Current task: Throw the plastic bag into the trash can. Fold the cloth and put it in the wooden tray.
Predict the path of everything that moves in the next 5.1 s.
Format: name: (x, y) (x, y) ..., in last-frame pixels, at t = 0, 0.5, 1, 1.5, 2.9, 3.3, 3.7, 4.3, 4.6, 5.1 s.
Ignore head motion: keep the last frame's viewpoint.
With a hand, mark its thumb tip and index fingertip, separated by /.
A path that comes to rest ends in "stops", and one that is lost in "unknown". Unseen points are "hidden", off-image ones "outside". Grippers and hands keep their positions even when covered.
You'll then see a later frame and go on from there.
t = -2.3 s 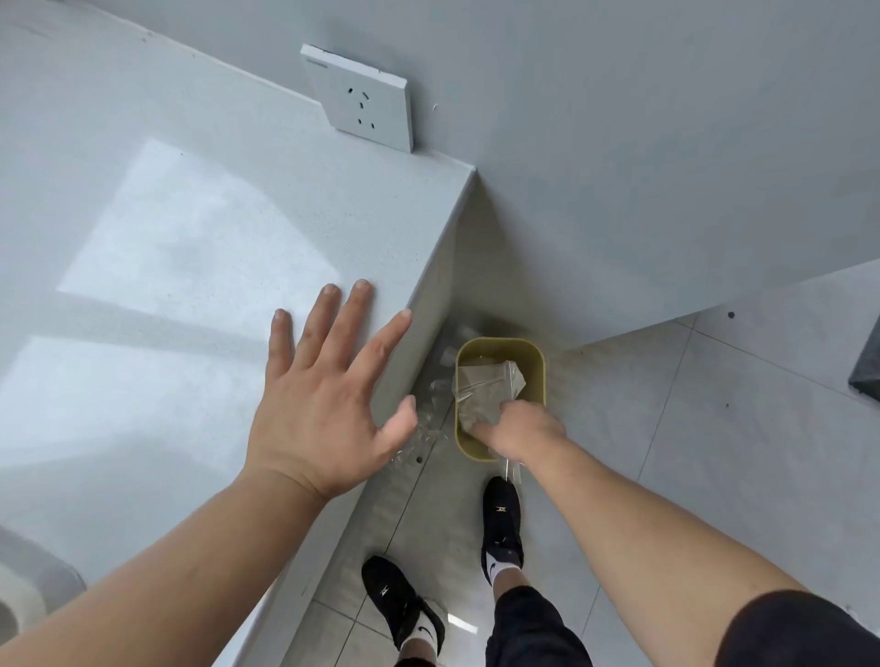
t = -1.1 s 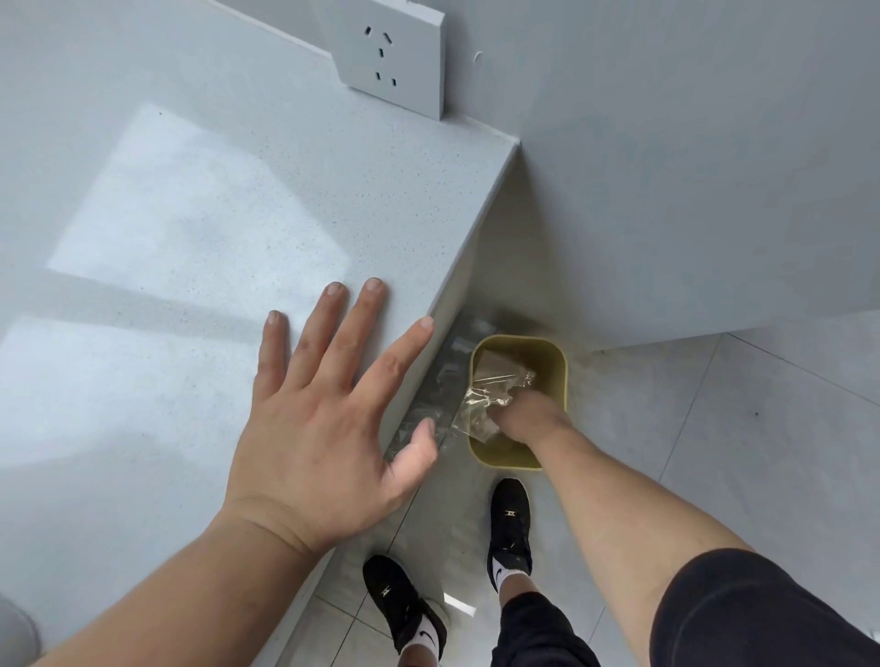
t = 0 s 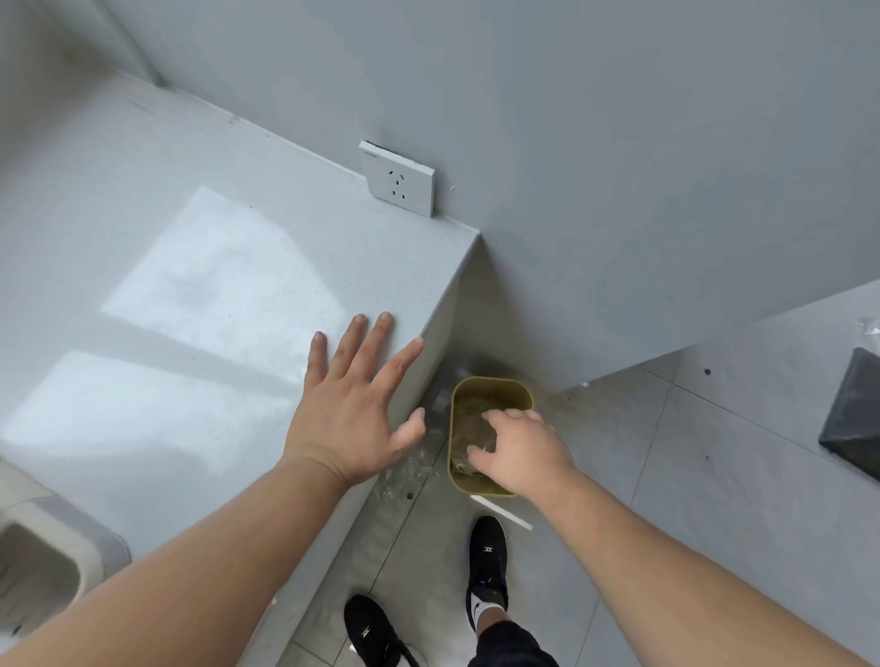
left hand: (417, 409)/(411, 338) (436, 406)/(412, 325) (350, 347)/(298, 228) outside unknown
right hand: (469, 444)/(485, 413) (464, 394)/(483, 337) (383, 318)/(415, 223) outside unknown

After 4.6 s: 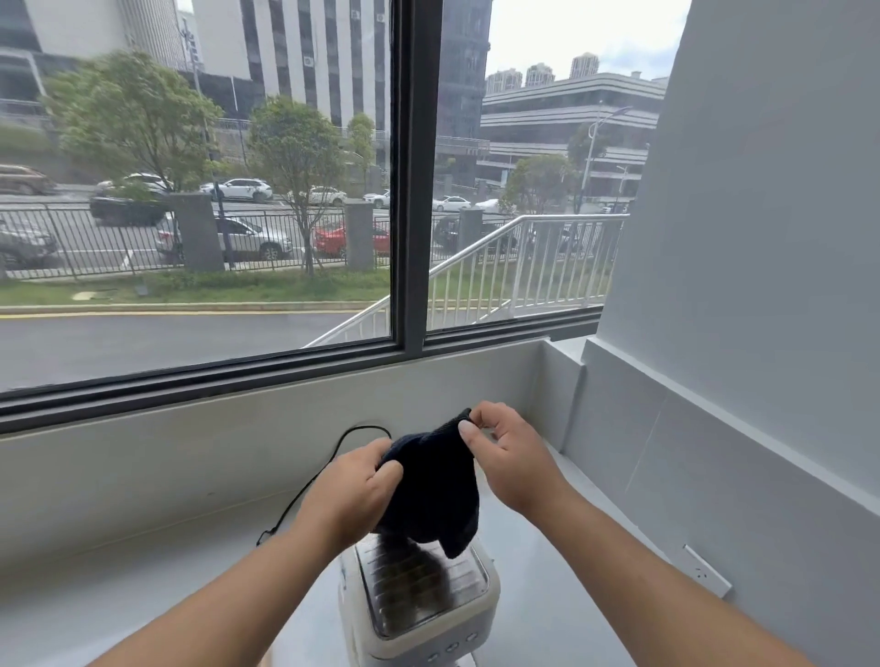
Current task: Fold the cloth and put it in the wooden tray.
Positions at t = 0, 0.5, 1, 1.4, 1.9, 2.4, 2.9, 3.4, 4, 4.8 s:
dark navy cloth: (432, 488) (420, 468) (328, 449) (260, 512) (162, 527) (112, 532) (163, 540) (163, 523) (194, 550) (165, 539)
left hand: (387, 465)/(392, 473) (375, 410)/(402, 416) (318, 369)/(346, 380) (218, 394)/(281, 392) (46, 434)/(131, 418) outside/(17, 438) outside outside outside outside
right hand: (465, 425)/(473, 443) (497, 399)/(500, 421) (439, 463)/(450, 477) (349, 465)/(353, 515) (215, 537)/(189, 560) (95, 579)/(83, 565) (131, 487)/(117, 473) (106, 487)/(85, 461) (190, 496)/(224, 450) (210, 476)/(204, 480)

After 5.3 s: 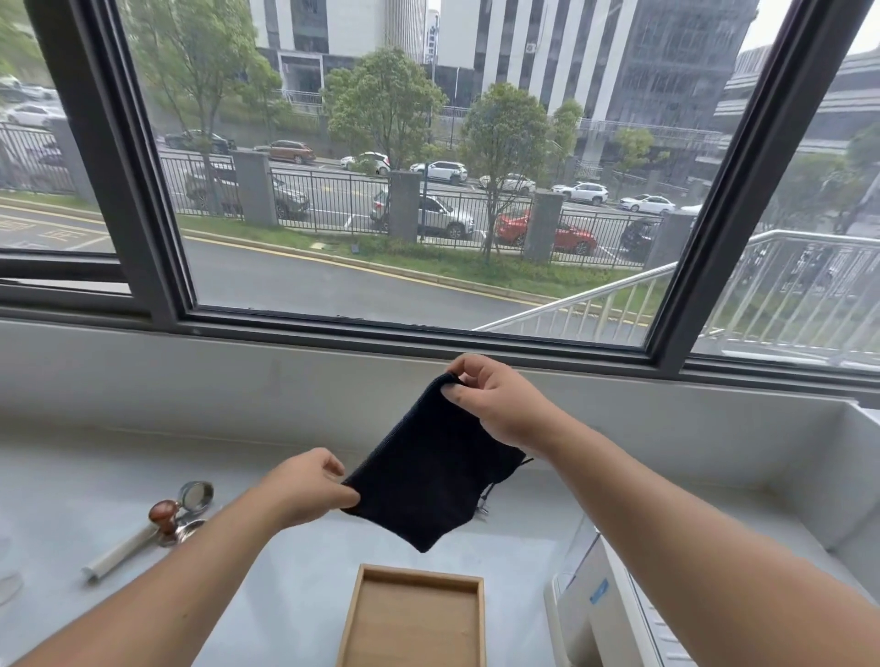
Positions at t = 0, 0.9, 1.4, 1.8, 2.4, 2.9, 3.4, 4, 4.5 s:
dark navy cloth: (435, 468) (417, 476) (421, 468) (422, 456) (413, 493) (418, 546) (419, 602) (414, 639) (418, 645)
left hand: (355, 492)/(345, 476) (391, 444)/(392, 453) (412, 428)/(426, 424) (418, 416)/(434, 425) (373, 442)/(409, 469) (396, 539)/(399, 522) (392, 593)/(394, 577) (390, 626)/(383, 614) (392, 630)/(379, 611)
right hand: (442, 386)/(442, 387) (450, 436)/(444, 435) (464, 426)/(472, 415) (448, 457)/(434, 451) (443, 480)/(435, 462) (445, 534)/(445, 516) (444, 590)/(446, 575) (441, 628)/(437, 614) (450, 635)/(447, 617)

